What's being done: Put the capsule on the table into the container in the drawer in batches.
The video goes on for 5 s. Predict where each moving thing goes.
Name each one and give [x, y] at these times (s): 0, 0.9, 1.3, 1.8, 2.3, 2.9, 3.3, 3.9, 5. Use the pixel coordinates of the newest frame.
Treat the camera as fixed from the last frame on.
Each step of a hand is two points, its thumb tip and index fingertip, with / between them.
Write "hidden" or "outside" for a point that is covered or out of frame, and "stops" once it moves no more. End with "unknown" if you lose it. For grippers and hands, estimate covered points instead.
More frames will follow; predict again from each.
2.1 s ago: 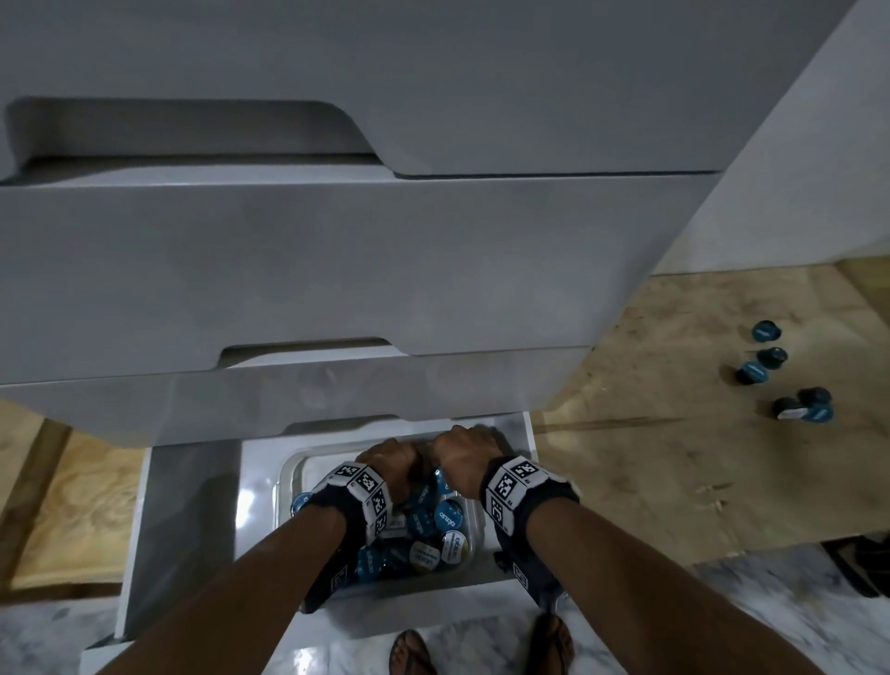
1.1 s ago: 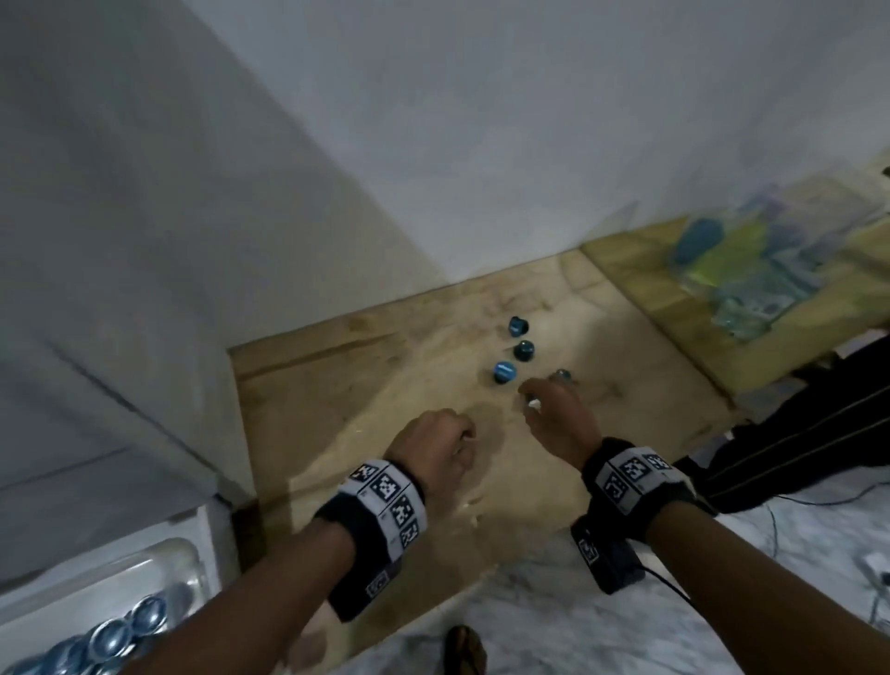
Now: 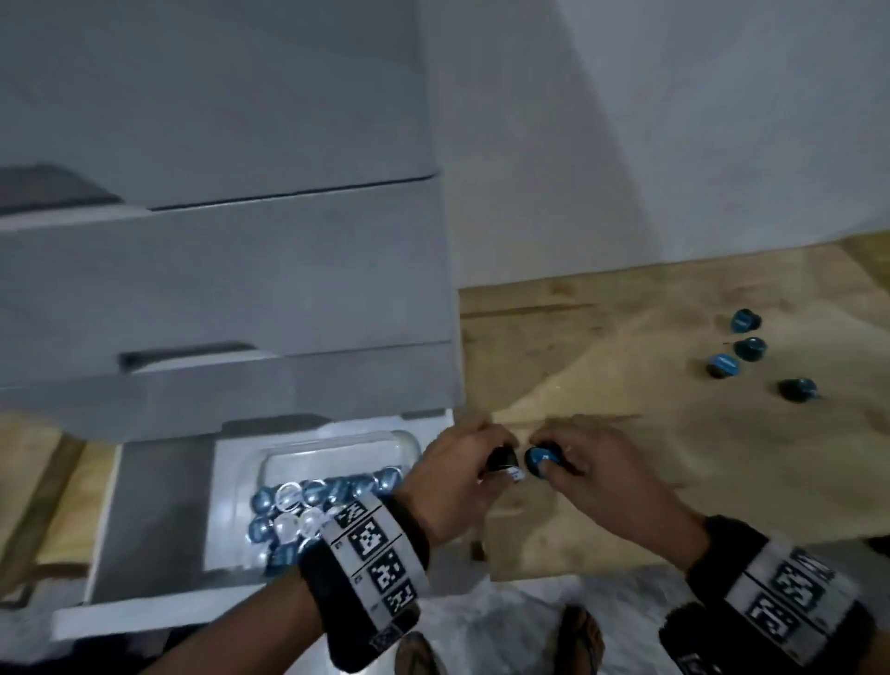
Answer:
blue-lidded coffee capsule: [722, 366] [722, 366] [722, 366] [722, 366] [722, 366] [722, 366] [731, 369] [615, 440] hidden
dark coffee capsule: [797, 390] [797, 390] [797, 390] [797, 390] [797, 390] [797, 390] [784, 393] [660, 412] hidden
left hand: [514, 473]/[517, 454] [261, 476]/[267, 452] [260, 472]/[271, 450] [259, 465]/[265, 450] [284, 484]/[287, 483] [703, 394]/[685, 396] [732, 373]/[732, 356] [627, 464]/[627, 435] [320, 463]/[324, 445]
right hand: [542, 467]/[530, 450] [301, 464]/[317, 443] [303, 463]/[312, 452] [302, 471]/[309, 463] [323, 477]/[318, 477] [761, 388]/[754, 382] [807, 397]/[781, 384] [655, 435]/[638, 408] [345, 460]/[357, 455]

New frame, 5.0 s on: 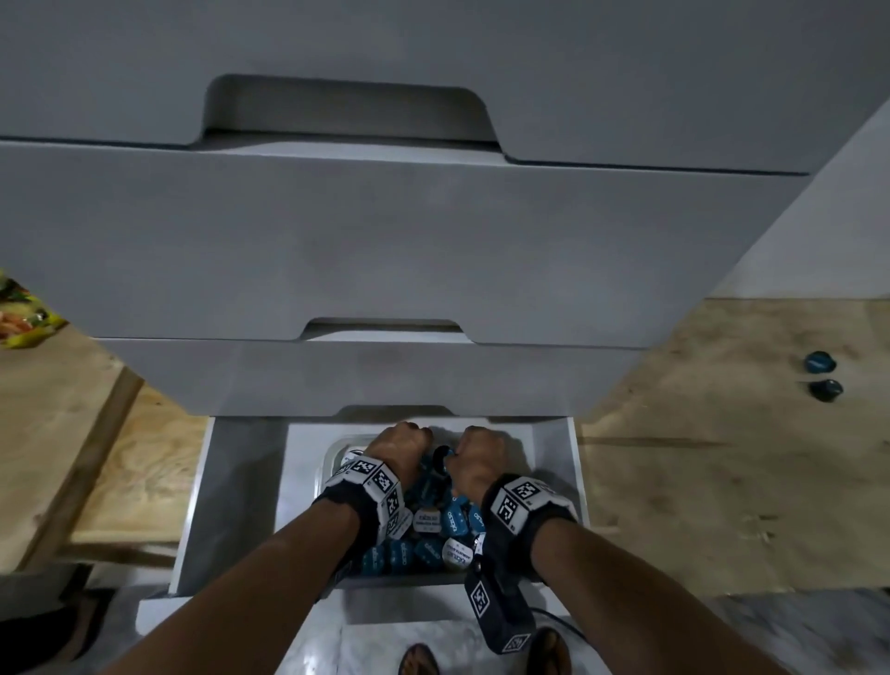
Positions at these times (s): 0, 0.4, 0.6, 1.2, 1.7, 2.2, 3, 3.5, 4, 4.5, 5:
blue coffee capsule: [819, 362] [819, 362] [819, 362] [819, 362] [819, 362] [819, 362] [819, 362] [817, 367] [821, 396] [551, 489] [460, 447]
dark teal coffee capsule: [825, 390] [825, 390] [825, 390] [825, 390] [825, 390] [825, 390] [828, 388] [830, 388] [851, 396] [618, 484] [488, 455]
left hand: [420, 460]/[418, 441] [428, 470]/[438, 434] [423, 473]/[435, 439] [415, 462]/[410, 447] [437, 487]/[420, 453] [435, 487]/[427, 447] [841, 392]/[828, 380] [813, 366]/[828, 359] [826, 398]/[817, 386] [555, 495]/[556, 481] [463, 456]/[464, 443]
right hand: [442, 459]/[452, 455] [448, 456]/[453, 451] [463, 453]/[468, 449] [447, 465]/[444, 457] [449, 467]/[448, 462] [454, 465]/[453, 461] [849, 384]/[852, 387] [839, 387]/[839, 386] [854, 397]/[861, 375] [618, 504]/[608, 472] [496, 462]/[491, 435]

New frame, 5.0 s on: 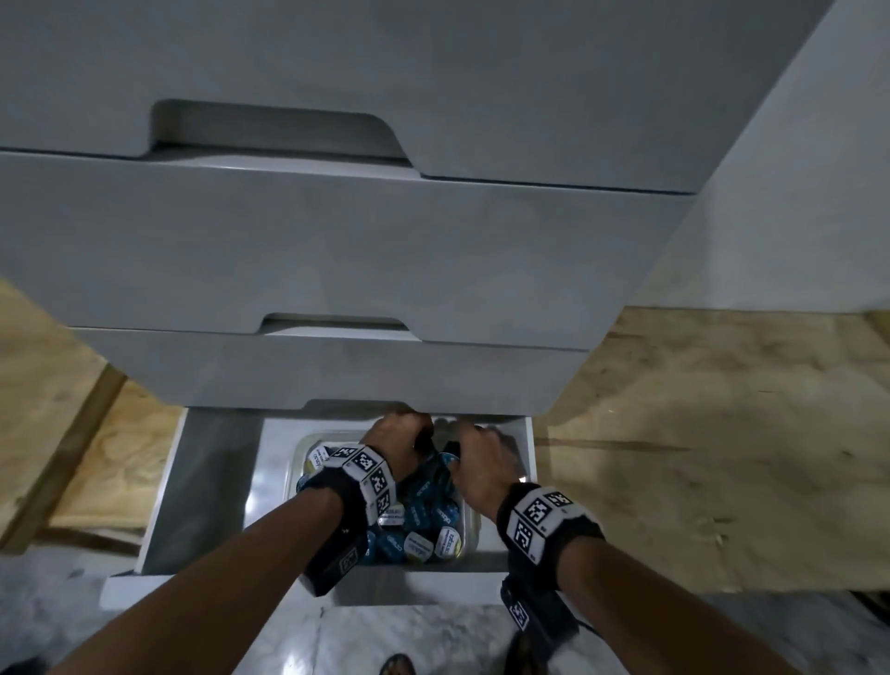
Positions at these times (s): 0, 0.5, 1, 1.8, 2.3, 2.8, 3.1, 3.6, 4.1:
left hand: [425, 451]/[428, 439] [422, 447]/[428, 439] [421, 448]/[425, 434] [407, 475]/[417, 463] [396, 458]/[405, 446] [402, 469]/[411, 451] [404, 467]/[411, 438] [409, 465]/[413, 440] [386, 453]/[409, 441]
right hand: [457, 457]/[454, 432] [459, 447]/[440, 432] [450, 444]/[436, 429] [457, 473]/[446, 463] [455, 482]/[445, 458] stops

